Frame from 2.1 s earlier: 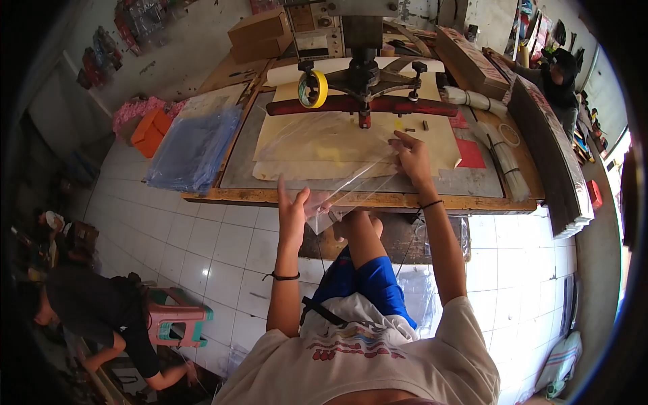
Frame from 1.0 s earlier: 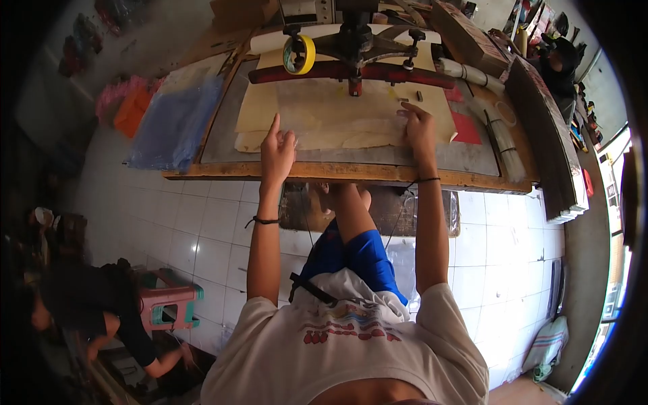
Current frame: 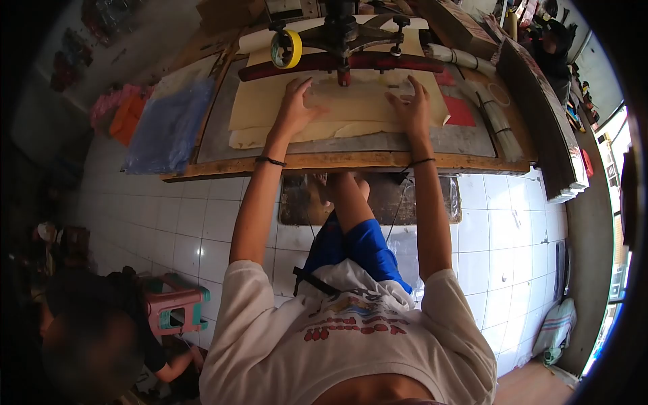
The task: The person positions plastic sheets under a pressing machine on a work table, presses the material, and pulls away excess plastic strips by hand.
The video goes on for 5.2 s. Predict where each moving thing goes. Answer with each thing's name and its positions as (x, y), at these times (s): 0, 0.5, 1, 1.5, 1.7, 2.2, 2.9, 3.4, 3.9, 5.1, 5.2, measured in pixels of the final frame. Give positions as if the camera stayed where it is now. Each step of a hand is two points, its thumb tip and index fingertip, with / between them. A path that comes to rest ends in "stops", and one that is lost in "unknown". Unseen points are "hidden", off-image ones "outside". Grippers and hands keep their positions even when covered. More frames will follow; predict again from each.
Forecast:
clear plastic sheet: (352, 99) (352, 88) (356, 84) stops
left hand: (323, 98)/(313, 78) (313, 80)/(309, 77) (320, 81)/(318, 75) (318, 81)/(317, 74) (315, 82)/(315, 74) (322, 81)/(315, 74) (319, 75)/(317, 77) (317, 85)/(315, 82) (324, 76)/(325, 66) (313, 72)/(309, 71) (313, 71)/(309, 69)
right hand: (387, 95)/(408, 76) (392, 94)/(395, 73) (407, 85)/(403, 76) (403, 89)/(397, 79) (400, 86)/(393, 75) (401, 81)/(391, 74) (401, 84)/(394, 72) (387, 90)/(393, 70) (382, 86)/(391, 72) stops

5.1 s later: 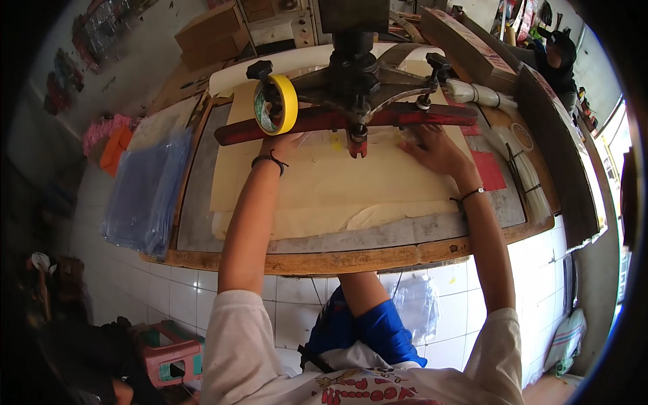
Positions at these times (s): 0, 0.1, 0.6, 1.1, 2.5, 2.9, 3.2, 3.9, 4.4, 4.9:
left hand: (311, 123)/(306, 120) (310, 121)/(305, 118) (308, 120)/(303, 116) (310, 118)/(305, 115) (308, 115)/(302, 110) (310, 117)/(304, 111) (309, 117)/(303, 111) (307, 115)/(301, 108) (308, 114)/(302, 106) (307, 122)/(299, 116)
right hand: (405, 144)/(409, 122) (405, 145)/(407, 124) (408, 143)/(409, 126) (418, 139)/(413, 128) (427, 138)/(432, 133) (429, 138)/(434, 135) (430, 137)/(430, 132) (428, 137)/(428, 132) (432, 139)/(427, 128) (429, 134)/(421, 120)

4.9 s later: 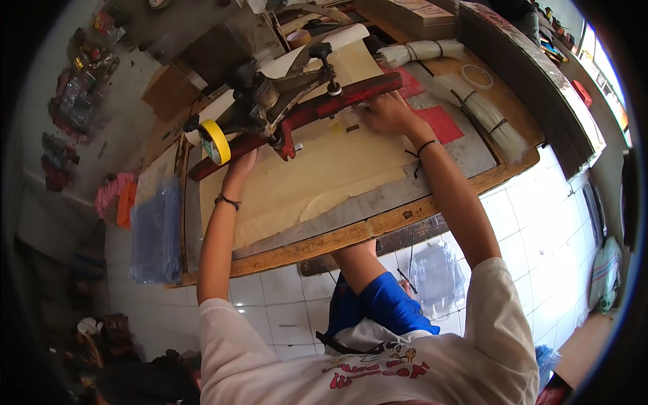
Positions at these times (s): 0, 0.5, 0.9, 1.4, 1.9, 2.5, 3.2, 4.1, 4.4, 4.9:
clear plastic sheet: (306, 131) (306, 133) (306, 134) (305, 134) (304, 133) (305, 135) (305, 134) (302, 139) (291, 142) (302, 138)
left hand: (260, 139)/(255, 135) (282, 166)/(282, 146) (284, 166)/(287, 145) (285, 165)/(287, 146) (288, 166)/(289, 151) (287, 165)/(284, 147) (287, 164)/(284, 145) (285, 165)/(285, 158) (286, 165)/(286, 162) (281, 167)/(275, 153)
right hand: (366, 111)/(356, 100) (364, 123)/(352, 106) (354, 140)/(338, 125) (340, 151)/(340, 126) (337, 153)/(340, 130) (346, 147)/(340, 121) (345, 146)/(338, 121) (335, 156)/(335, 130) (326, 168)/(323, 132) (330, 163)/(328, 131)

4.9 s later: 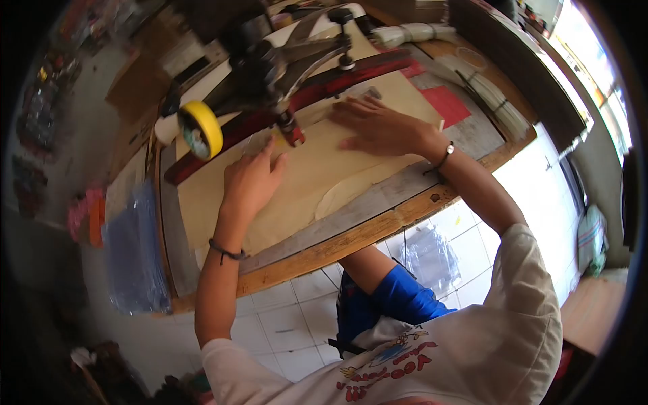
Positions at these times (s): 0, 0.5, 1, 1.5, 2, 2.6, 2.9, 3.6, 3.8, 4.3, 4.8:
left hand: (281, 157)/(270, 142) (284, 157)/(269, 137) (285, 156)/(270, 138) (283, 155)/(269, 138) (281, 156)/(267, 139) (283, 154)/(274, 139) (280, 149)/(273, 149) (282, 156)/(274, 142) (282, 157)/(273, 141) (281, 159)/(265, 141) (281, 156)/(257, 143)
right hand: (343, 147)/(334, 112) (350, 139)/(351, 107) (366, 118)/(377, 83) (373, 118)/(376, 85) (365, 126)/(371, 92) (362, 138)/(369, 94) (361, 146)/(369, 94) (358, 142)/(368, 95) (360, 134)/(367, 94) (357, 133)/(362, 100) (357, 128)/(361, 104)

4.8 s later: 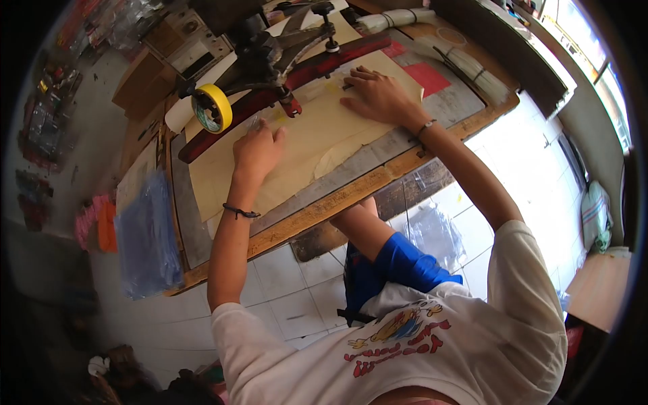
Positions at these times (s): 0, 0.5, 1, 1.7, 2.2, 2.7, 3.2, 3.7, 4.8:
left hand: (282, 130)/(261, 122) (282, 129)/(262, 123) (286, 129)/(267, 121) (296, 123)/(286, 118) (296, 127)/(284, 123) (287, 133)/(260, 127) (286, 134)/(262, 126) (287, 136)/(261, 128) (293, 178)/(279, 160)
right hand: (346, 100)/(349, 81) (349, 96)/(350, 79) (350, 93)/(346, 81) (349, 93)/(345, 81) (349, 94)/(352, 79) (348, 94)/(350, 77) (349, 94)/(351, 81) (343, 108)/(353, 74) (359, 122)/(362, 94)

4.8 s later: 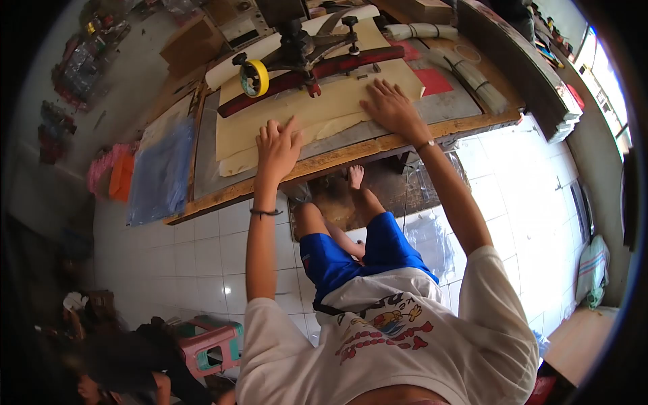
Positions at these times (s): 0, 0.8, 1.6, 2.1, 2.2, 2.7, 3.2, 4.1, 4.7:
left hand: (300, 136)/(293, 122) (297, 179)/(291, 161) stops
right hand: (364, 104)/(372, 84) (379, 136)/(383, 116) (389, 146)/(385, 138) (389, 146)/(385, 139) (389, 147)/(385, 140) (391, 146)/(387, 139) (389, 148)/(385, 139) (498, 98)/(501, 99) (514, 88)/(515, 83)

